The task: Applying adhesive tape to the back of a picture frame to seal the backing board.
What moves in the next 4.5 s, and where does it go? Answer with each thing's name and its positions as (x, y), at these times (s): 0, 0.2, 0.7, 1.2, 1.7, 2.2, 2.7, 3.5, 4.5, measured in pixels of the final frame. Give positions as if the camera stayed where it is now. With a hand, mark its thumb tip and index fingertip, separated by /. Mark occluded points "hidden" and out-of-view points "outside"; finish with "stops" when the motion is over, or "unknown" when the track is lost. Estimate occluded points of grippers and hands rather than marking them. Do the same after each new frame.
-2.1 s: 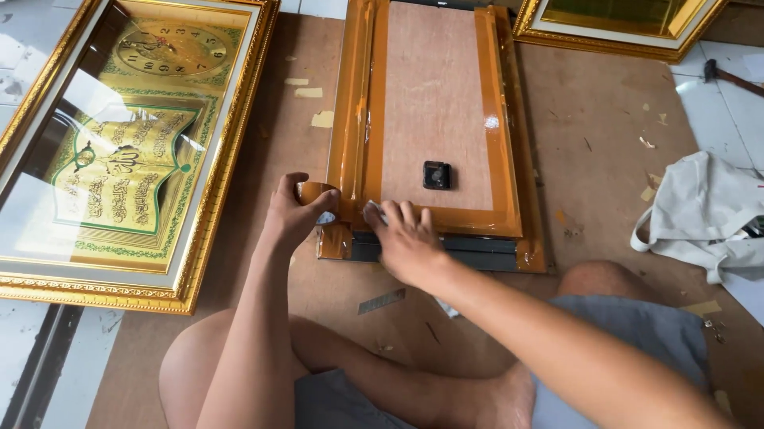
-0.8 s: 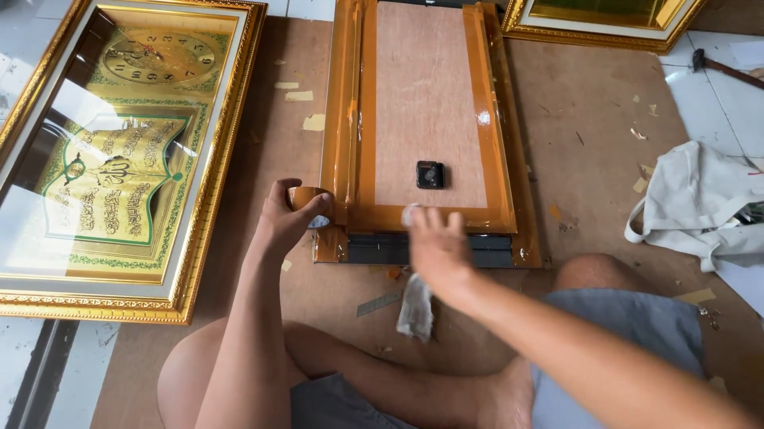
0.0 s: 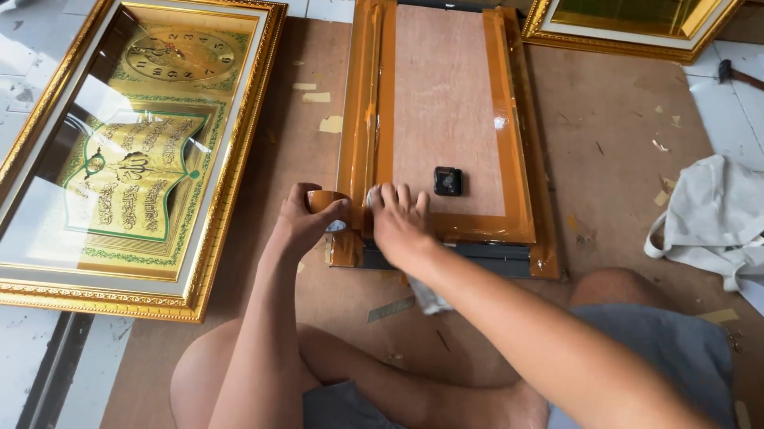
roll of brown packing tape: (328, 210) (327, 210) (318, 207) (308, 204) (307, 201) (306, 198) (312, 202) (321, 210) (315, 210)
small white rag: (420, 284) (400, 234) (423, 286) (399, 181) (401, 175) (403, 169) (399, 241) (457, 354) (457, 354)
metal cutter blade: (390, 310) (390, 310) (390, 310) (390, 310) (390, 310) (390, 310) (390, 310) (390, 310) (367, 212)
left hand: (351, 204)/(320, 191) (349, 206)/(319, 194) (360, 206)/(356, 181) (347, 195)/(357, 197) (357, 177)/(358, 195) (349, 182)/(357, 192) (357, 202)/(367, 188) (351, 208)/(293, 190) (343, 206)/(288, 189)
right hand: (386, 212)/(374, 191) (391, 166)/(376, 146) (387, 213)/(373, 200) (383, 115)/(372, 101) (374, 192)/(372, 190) (381, 102)/(377, 79) (413, 251)/(411, 241) (410, 311)/(416, 299) (372, 230)/(376, 225)

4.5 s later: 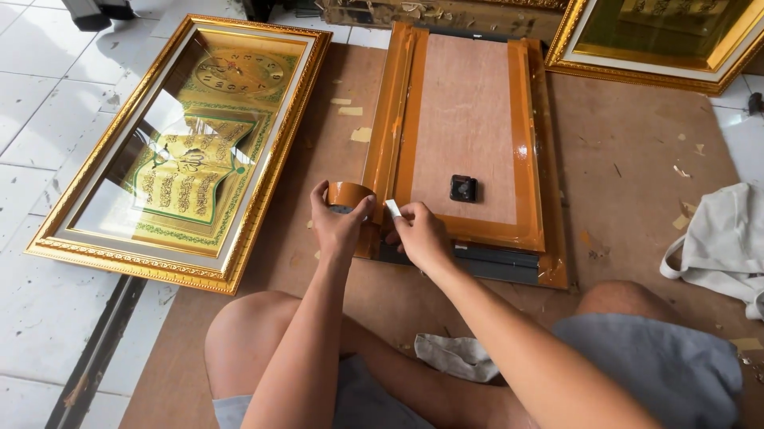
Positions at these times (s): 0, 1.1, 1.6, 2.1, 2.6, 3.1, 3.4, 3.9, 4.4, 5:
roll of brown packing tape: (347, 199) (333, 195) (339, 198) (369, 216) (459, 244) (454, 238) (458, 234) (486, 220) (499, 211) (503, 224)
metal cutter blade: (393, 211) (397, 310) stops
left hand: (373, 196)/(325, 180) (356, 185)/(309, 178) (360, 190)/(313, 186) (369, 206)/(350, 219) (483, 274)/(448, 251) (472, 266)/(437, 245) (479, 256)/(440, 244) (493, 254)/(472, 214) (499, 245)/(486, 207) (500, 255)/(489, 215)
right hand: (397, 220)/(401, 217) (389, 296)/(393, 297) (380, 215)/(387, 213) (491, 241)/(486, 219) (471, 257)/(472, 223) (481, 244)/(480, 227) (484, 233)/(482, 219) (517, 201)/(513, 208) (531, 195)/(528, 204) (536, 212)/(530, 214)

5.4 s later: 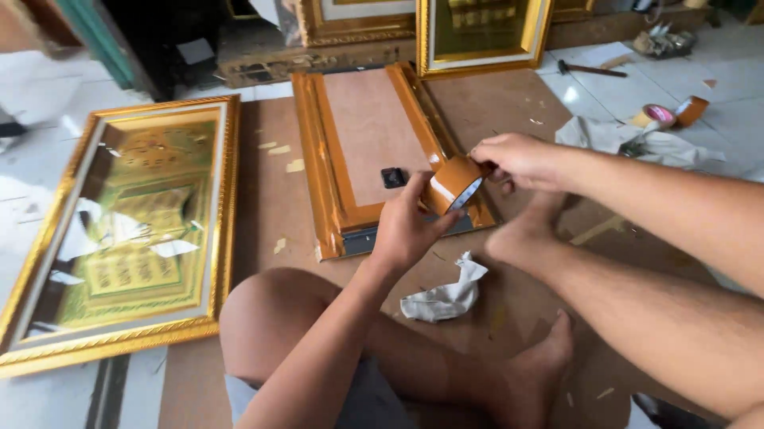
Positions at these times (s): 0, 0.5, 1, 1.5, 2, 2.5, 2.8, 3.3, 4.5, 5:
roll of brown packing tape: (454, 186) (441, 217) (377, 254) (321, 255) stops
left hand: (461, 214)/(437, 183) (434, 245)/(432, 209) (353, 265)/(365, 243) (320, 273)/(320, 247) (321, 268)/(314, 242) (324, 261)/(324, 244) (326, 258)/(326, 241) stops
right hand: (471, 157)/(468, 165) (465, 188)/(457, 208) (459, 237)/(455, 240) (496, 223)/(500, 224) (507, 234)/(512, 232) (505, 238)/(510, 238) (502, 236)/(507, 234) (500, 238)/(505, 234) (509, 239)/(517, 230) (502, 234)/(516, 221)

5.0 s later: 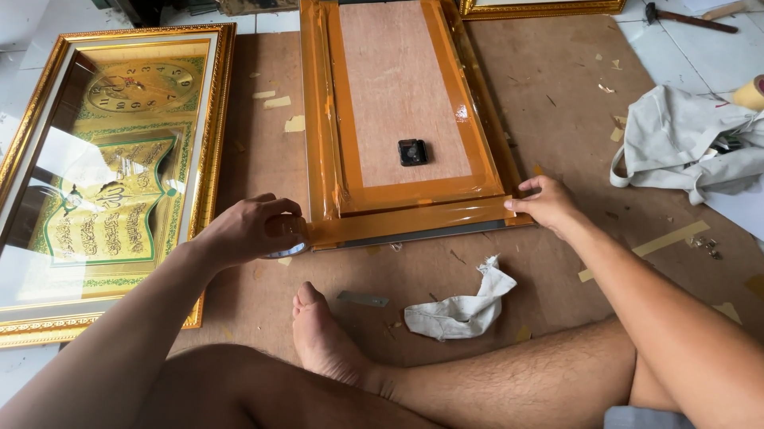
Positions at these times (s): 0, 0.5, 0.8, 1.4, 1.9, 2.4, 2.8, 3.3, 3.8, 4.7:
small white rag: (461, 310) (461, 310) (461, 310) (461, 310) (461, 310) (461, 310) (448, 319) (496, 248) (416, 249) (478, 222)
left hand: (295, 237)/(297, 217) (298, 236)/(296, 215) (297, 237)/(297, 216) (296, 237)/(296, 214) (299, 239)/(299, 216) (305, 239)/(305, 219) (309, 236)/(303, 220) stops
right hand: (506, 205)/(523, 188) (506, 209)/(523, 190) (511, 220)/(509, 208) (524, 223)/(509, 204) (521, 225)/(503, 203) (514, 226)/(503, 202) (432, 326)/(438, 294) (494, 217)/(485, 203) (344, 254)/(335, 231) (461, 241)/(457, 212)

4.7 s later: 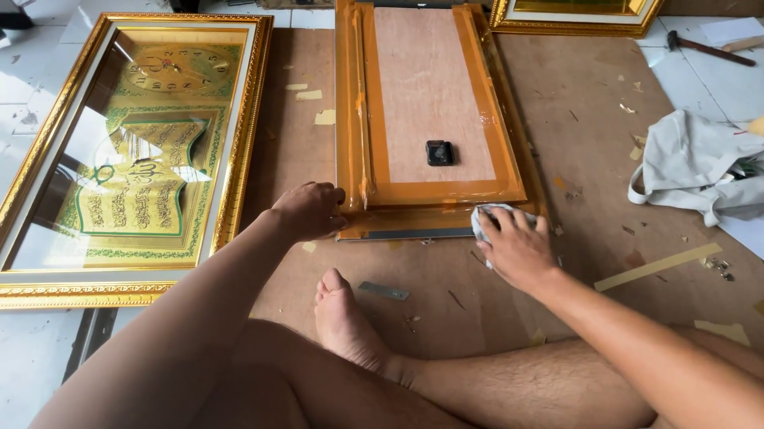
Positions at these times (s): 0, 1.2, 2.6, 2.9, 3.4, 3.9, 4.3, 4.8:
small white rag: (497, 226) (547, 238) (507, 238) (503, 212) (417, 243) (452, 231) (555, 231) (558, 235)
left hand: (342, 224)/(335, 208) (345, 223)/(335, 206) (336, 222)/(339, 224) (335, 223)/(327, 219) (335, 227)/(338, 214) (338, 222)/(346, 214) (340, 224)/(352, 212) (341, 230)/(364, 217)
right hand: (482, 242)/(480, 214) (492, 254)/(508, 222) (507, 234)/(502, 208) (465, 235)/(456, 218) (351, 251)/(339, 237) (408, 250)/(401, 226) (518, 255)/(521, 213) (536, 230)/(539, 203)

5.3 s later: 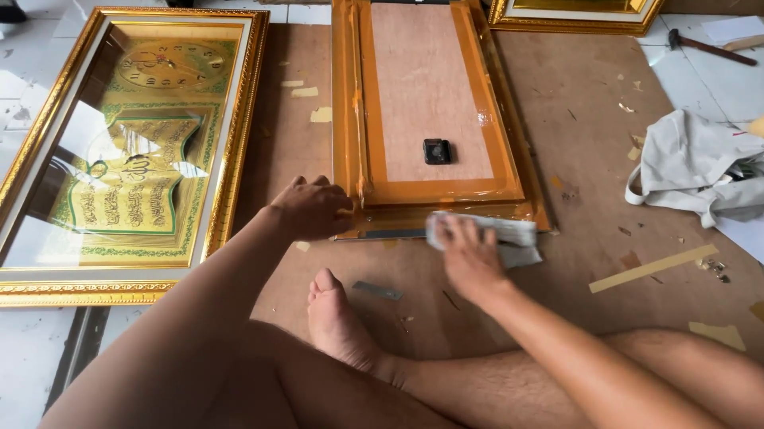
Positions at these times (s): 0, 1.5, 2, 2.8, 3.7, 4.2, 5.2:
roll of brown packing tape: hidden hidden (298, 211) (299, 207) (305, 223) (307, 221) (312, 226)
small white rag: (492, 236) (406, 240) (503, 249) (523, 259) (535, 251) stops
metal cutter blade: (377, 291) (377, 291) (377, 291) (377, 291) (373, 282) (337, 210) (382, 261)
left hand: (348, 222)/(352, 215) (332, 215)/(330, 198) (335, 225)/(374, 197) (337, 219)/(374, 196) (312, 238)/(331, 206) (315, 235)/(331, 205) (320, 249)/(329, 207)
right hand: (455, 252)/(441, 228) (346, 229)/(334, 222) (529, 238)/(526, 215) (536, 239)/(549, 224) (383, 292)/(386, 288) (333, 219)/(344, 225) (392, 272)/(397, 272)

